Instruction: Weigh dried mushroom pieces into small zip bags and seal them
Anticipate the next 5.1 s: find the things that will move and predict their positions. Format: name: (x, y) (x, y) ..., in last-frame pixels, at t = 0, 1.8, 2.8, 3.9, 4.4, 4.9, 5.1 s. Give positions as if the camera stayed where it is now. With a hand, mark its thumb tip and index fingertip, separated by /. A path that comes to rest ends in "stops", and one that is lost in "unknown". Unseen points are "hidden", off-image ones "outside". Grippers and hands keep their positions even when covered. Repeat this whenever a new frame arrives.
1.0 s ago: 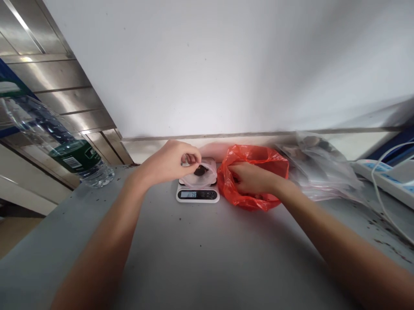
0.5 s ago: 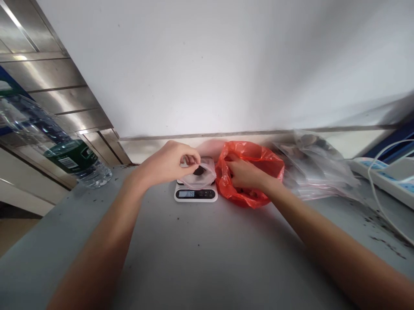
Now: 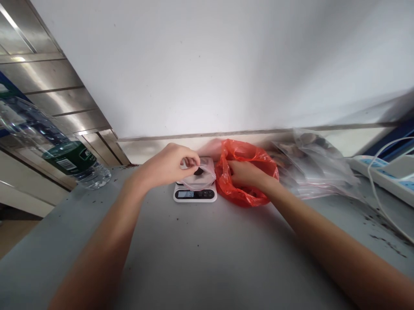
small clear zip bag: (199, 175) (208, 172) (203, 171) (197, 178) stops
left hand: (195, 170)/(197, 174) (210, 162)/(209, 165) (209, 157)/(211, 165) (201, 162)/(201, 168) (201, 162)/(199, 170) stops
right hand: (232, 177)/(229, 179) (234, 177)/(234, 180) (214, 173)/(214, 174) (240, 181)/(230, 178) (244, 186)/(241, 185) (245, 184)/(241, 186) (245, 183)/(239, 183)

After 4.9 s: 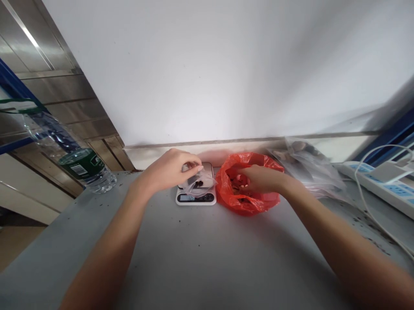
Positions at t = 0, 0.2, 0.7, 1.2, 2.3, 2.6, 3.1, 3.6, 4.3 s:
left hand: (201, 167)/(200, 175) (201, 168)/(199, 175) (199, 168)/(199, 175) (198, 168)/(196, 176) (197, 174)/(195, 175) (198, 173)/(195, 175) (200, 176)/(197, 181) (201, 173)/(198, 178) (203, 176)/(197, 177)
right hand: (243, 188)/(240, 190) (242, 187)/(238, 187) (241, 187)/(239, 187) (242, 186)/(236, 184) (208, 184)/(205, 185) (211, 178)/(207, 182) (210, 183)/(205, 187) (202, 187)/(200, 190) (229, 173)/(229, 181)

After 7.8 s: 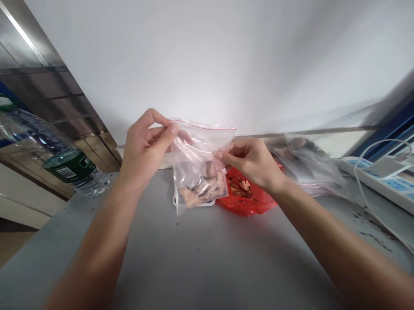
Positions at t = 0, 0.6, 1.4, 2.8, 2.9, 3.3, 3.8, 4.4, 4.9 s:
small clear zip bag: (201, 165) (195, 168) (202, 180) (199, 177) (197, 173) (200, 172) (200, 171) (203, 170) (217, 176)
left hand: (182, 126)/(173, 135) (187, 143)/(185, 149) (206, 159)/(212, 163) (192, 149)/(191, 161) (191, 148)/(190, 160) (187, 147)/(185, 158) (186, 149)/(183, 158) (187, 150)/(184, 160) (213, 156)/(213, 164)
right hand: (209, 157)/(219, 163) (218, 156)/(225, 162) (210, 163)/(215, 168) (212, 160)/(221, 170) (215, 160)/(223, 168) (219, 161)/(228, 165) (225, 160)/(231, 166) (226, 162)/(236, 165) (226, 178)/(225, 179)

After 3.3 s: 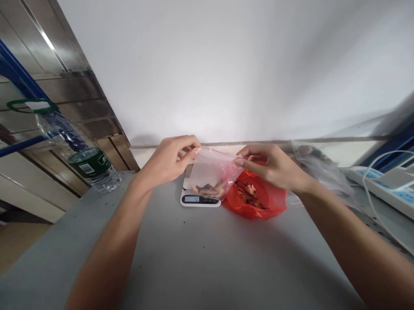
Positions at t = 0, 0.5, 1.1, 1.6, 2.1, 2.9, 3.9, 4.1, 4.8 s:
small clear zip bag: (211, 173) (211, 172) (213, 171) (226, 177) (246, 170) (346, 142) (317, 160) stops
left hand: (199, 149)/(196, 159) (198, 151)/(194, 160) (199, 152)/(195, 161) (223, 159)/(222, 166) (224, 181)/(223, 176) (264, 208)/(262, 205) (240, 191)/(239, 200) (216, 196)/(211, 206) (205, 209)/(204, 219)
right hand: (229, 163)/(236, 168) (234, 162)/(239, 169) (235, 165)/(244, 168) (234, 180)/(233, 181) (248, 174)/(251, 175) (335, 148)/(316, 137) (285, 156)/(272, 161) (261, 172)/(257, 182) (251, 187)/(252, 193)

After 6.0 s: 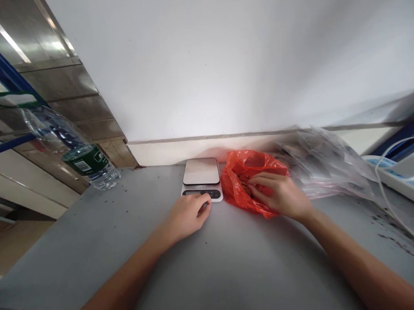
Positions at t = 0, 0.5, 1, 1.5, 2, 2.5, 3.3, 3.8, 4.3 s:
small clear zip bag: (325, 151) (325, 151) (325, 151) (327, 149) (288, 148) (211, 181) (216, 192) (219, 201) (214, 180)
left hand: (206, 205)/(207, 212) (223, 204)/(227, 189) (230, 198)/(246, 199) (234, 209)/(250, 200) (228, 199)/(219, 173) (200, 174)/(185, 165) (221, 194)/(221, 204) (221, 194)/(221, 206) (207, 178)/(204, 185)
right hand: (250, 183)/(246, 190) (255, 176)/(249, 181) (314, 147)/(332, 125) (315, 152)/(316, 143) (323, 152)/(313, 137) (229, 177)/(235, 185) (215, 190)/(228, 192) (214, 195)/(226, 196) (228, 175)/(222, 179)

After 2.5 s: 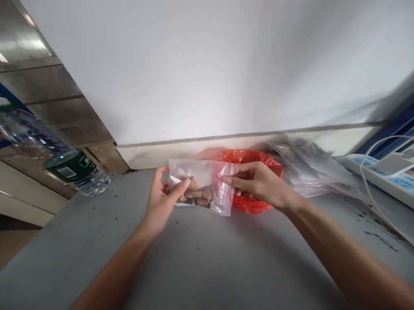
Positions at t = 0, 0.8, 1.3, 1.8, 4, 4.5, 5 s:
small clear zip bag: (201, 185) (207, 197) (209, 207) (204, 185) (241, 145) (226, 150) (159, 151)
left hand: (190, 179)/(176, 169) (212, 198)/(213, 209) (212, 198)/(212, 210) (197, 183)/(194, 190) (227, 132)/(219, 138) (197, 122)/(197, 143) (140, 143)/(140, 147)
right hand: (218, 182)/(226, 189) (204, 195)/(219, 196) (203, 201)/(217, 200) (219, 178)/(212, 183) (252, 152)/(275, 158) (243, 159)/(252, 164) (189, 149)/(188, 152)

